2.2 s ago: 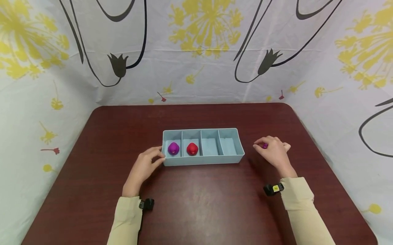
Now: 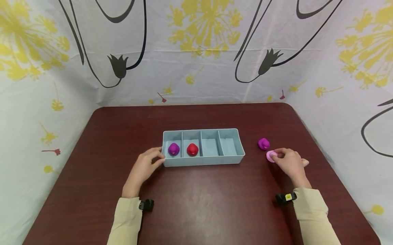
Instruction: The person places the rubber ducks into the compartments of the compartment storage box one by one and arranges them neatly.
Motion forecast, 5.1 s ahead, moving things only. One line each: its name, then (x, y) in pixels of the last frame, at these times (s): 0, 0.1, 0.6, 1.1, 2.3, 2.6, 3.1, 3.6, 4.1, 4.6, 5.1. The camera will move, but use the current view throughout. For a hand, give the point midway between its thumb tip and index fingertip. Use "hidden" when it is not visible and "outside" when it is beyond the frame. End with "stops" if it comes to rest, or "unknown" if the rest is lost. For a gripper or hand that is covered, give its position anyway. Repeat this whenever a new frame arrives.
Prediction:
light pink rubber duck: (272, 157) (272, 156) (272, 157) (271, 156) (266, 148) (264, 147) (261, 144) (257, 141) (253, 139) (248, 138) (242, 136)
right hand: (277, 153) (277, 153) (277, 154) (277, 153) (272, 146) (270, 144) (267, 142) (264, 139) (259, 137) (255, 135) (249, 134)

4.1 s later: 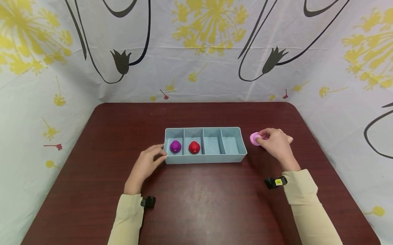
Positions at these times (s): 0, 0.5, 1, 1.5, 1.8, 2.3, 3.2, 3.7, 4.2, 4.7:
light pink rubber duck: (256, 139) (252, 137) (245, 135) (239, 135) (234, 135) (226, 134) (212, 141) (211, 146) stops
right hand: (262, 137) (258, 135) (251, 133) (244, 132) (239, 132) (231, 132) (216, 140) (214, 144) stops

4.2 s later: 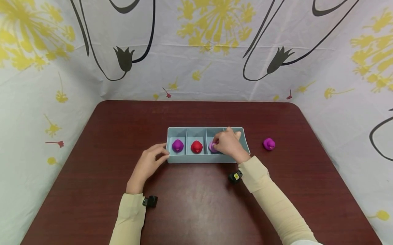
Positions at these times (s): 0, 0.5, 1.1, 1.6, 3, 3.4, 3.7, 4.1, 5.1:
right hand: (216, 145) (217, 145) (218, 139) (228, 133) (267, 134) (273, 139) (274, 143) stops

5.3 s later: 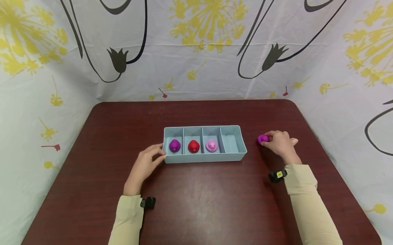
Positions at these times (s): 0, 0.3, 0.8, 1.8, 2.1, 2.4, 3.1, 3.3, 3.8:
purple rubber duck: (263, 140) (262, 138) (260, 135) (250, 130) (246, 130) (239, 134) (232, 140) (231, 142) (230, 144)
right hand: (267, 140) (266, 138) (263, 136) (255, 130) (250, 131) (243, 135) (234, 142) (233, 142) (233, 145)

